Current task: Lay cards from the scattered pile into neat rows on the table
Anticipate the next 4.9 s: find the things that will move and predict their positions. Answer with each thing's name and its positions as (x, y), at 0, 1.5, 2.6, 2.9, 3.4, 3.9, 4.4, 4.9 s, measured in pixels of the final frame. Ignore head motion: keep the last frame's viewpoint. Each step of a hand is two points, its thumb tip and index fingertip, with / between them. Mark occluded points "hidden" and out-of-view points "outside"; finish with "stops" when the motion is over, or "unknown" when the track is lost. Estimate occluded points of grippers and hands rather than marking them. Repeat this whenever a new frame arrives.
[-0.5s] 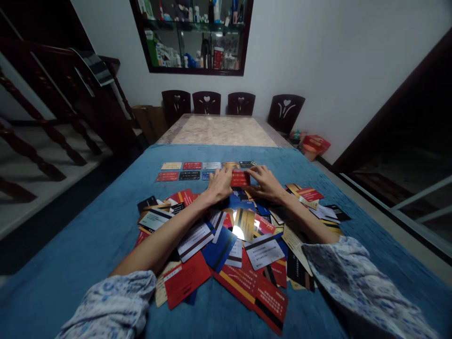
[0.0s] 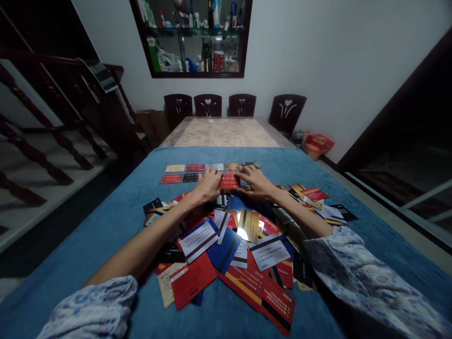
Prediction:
red card with white text: (229, 182) (168, 180) stops
left hand: (216, 189)/(223, 180) (166, 187)/(173, 181) (162, 186)/(167, 182) (162, 187)/(169, 181) (162, 187)/(168, 180) (164, 184)/(169, 179) (177, 192)/(184, 189) (178, 204)/(195, 201)
right hand: (237, 189)/(233, 175) (186, 187)/(186, 180) (180, 184)/(182, 180) (181, 183)/(182, 181) (180, 182)/(182, 180) (182, 182)/(182, 178) (194, 189)/(190, 187) (198, 195)/(195, 194)

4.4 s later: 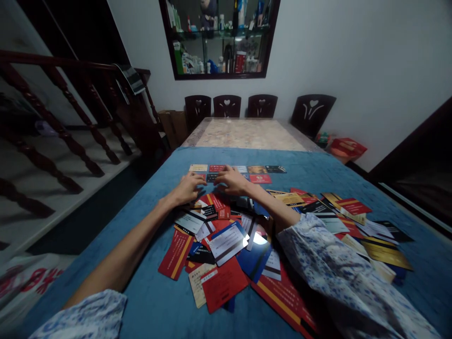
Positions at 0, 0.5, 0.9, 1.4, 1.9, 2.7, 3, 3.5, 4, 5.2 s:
red card with gold stripe: (216, 202) (216, 202) (217, 201) (217, 199) (216, 198) (216, 187) (215, 189) (215, 189) (217, 188) (216, 184)
left hand: (201, 190)/(208, 188) (202, 202)/(219, 201) (202, 201)/(218, 198) (209, 199)/(218, 197) (207, 198)/(215, 196) (203, 189)/(211, 189) (203, 189)/(211, 188) (201, 190)/(211, 183) (204, 193)/(213, 182) (206, 193)/(212, 177)
right hand: (219, 189)/(214, 187) (223, 195)/(219, 194) (219, 203)/(219, 198) (217, 208)/(222, 200) (222, 202)/(222, 200) (225, 188)/(224, 192) (227, 185)/(223, 189) (228, 186)/(221, 183) (228, 191)/(222, 184) (227, 191)/(221, 177)

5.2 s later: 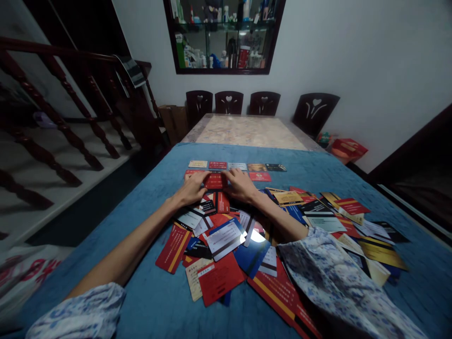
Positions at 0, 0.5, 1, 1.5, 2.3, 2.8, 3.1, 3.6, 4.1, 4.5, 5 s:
red card with gold stripe: (215, 181) (206, 175) (196, 171) (192, 172) stops
left hand: (205, 189)/(211, 174) (198, 183)/(204, 170) (188, 177)/(193, 166) (185, 178)/(190, 169) (185, 179)/(189, 176) (185, 179)/(189, 175) (185, 180)/(189, 170) (180, 184)/(187, 177) (182, 195)/(189, 191) (183, 206)/(189, 204) (184, 210)/(190, 210)
right hand: (226, 188)/(221, 174) (217, 184)/(215, 172) (205, 178)/(206, 170) (202, 180)/(203, 175) (202, 179)/(203, 176) (202, 178)/(203, 177) (201, 177)/(202, 175) (202, 180)/(200, 178) (202, 194)/(197, 189) (194, 220)/(190, 211) (199, 221)/(194, 211)

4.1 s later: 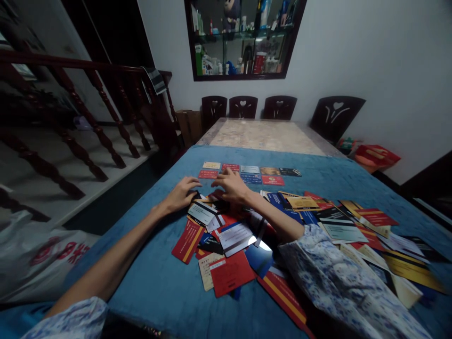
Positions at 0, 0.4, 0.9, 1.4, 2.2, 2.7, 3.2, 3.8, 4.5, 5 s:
pale blue card with black stripe: (202, 213) (202, 214) (203, 210) (204, 207) (207, 202) (209, 197) (211, 196) (209, 191) (203, 193) (204, 198)
left hand: (196, 192)/(203, 189) (198, 202)/(203, 201) (198, 206)/(204, 207) (200, 211)/(209, 202) (201, 207)/(206, 207) (200, 198)/(205, 200) (199, 196)/(203, 197) (201, 199)/(206, 200) (197, 194)/(197, 193) (194, 199)/(197, 197)
right hand: (215, 193)/(211, 188) (207, 216)/(203, 207) (212, 218)/(207, 209) (211, 220)/(209, 206) (213, 209)/(211, 208) (217, 199)/(213, 198) (220, 199)/(220, 200) (215, 187)/(212, 185) (200, 189)/(203, 190) (213, 196)/(208, 193)

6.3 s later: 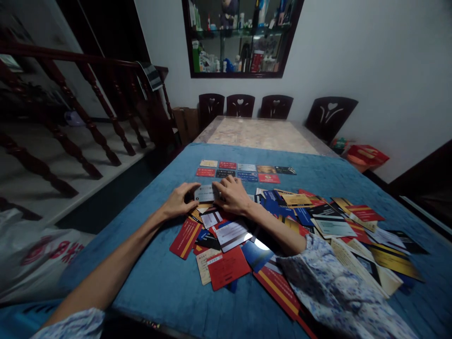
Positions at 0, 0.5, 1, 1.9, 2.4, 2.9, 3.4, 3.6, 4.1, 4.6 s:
pale blue card with black stripe: (205, 193) (212, 192) (225, 187) (246, 170) (248, 166) stops
left hand: (197, 202)/(201, 187) (204, 200)/(209, 187) (217, 194)/(221, 183) (239, 178)/(241, 171) (242, 171)/(242, 167) (240, 169)/(240, 168) (238, 170)/(238, 169) (239, 170)/(239, 169) (238, 167)/(243, 167) (234, 172)/(240, 173)
right hand: (215, 201)/(213, 186) (221, 201)/(219, 186) (234, 197)/(232, 183) (256, 180)/(254, 175) (256, 172)/(253, 166) stops

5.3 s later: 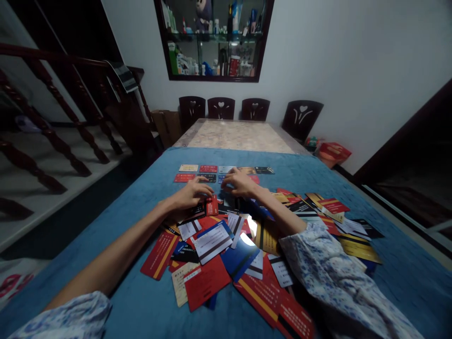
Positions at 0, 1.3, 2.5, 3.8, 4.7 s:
red card with black and gold stripe: (211, 205) (207, 202) (207, 187) stops
left hand: (204, 199)/(213, 201) (193, 202)/(212, 197) (196, 191)/(203, 191) (197, 193)/(205, 184) (199, 193)/(204, 181)
right hand: (225, 190)/(221, 190) (205, 213)/(212, 199) (218, 189)/(215, 187) (220, 191)/(215, 181) (217, 195)/(215, 183)

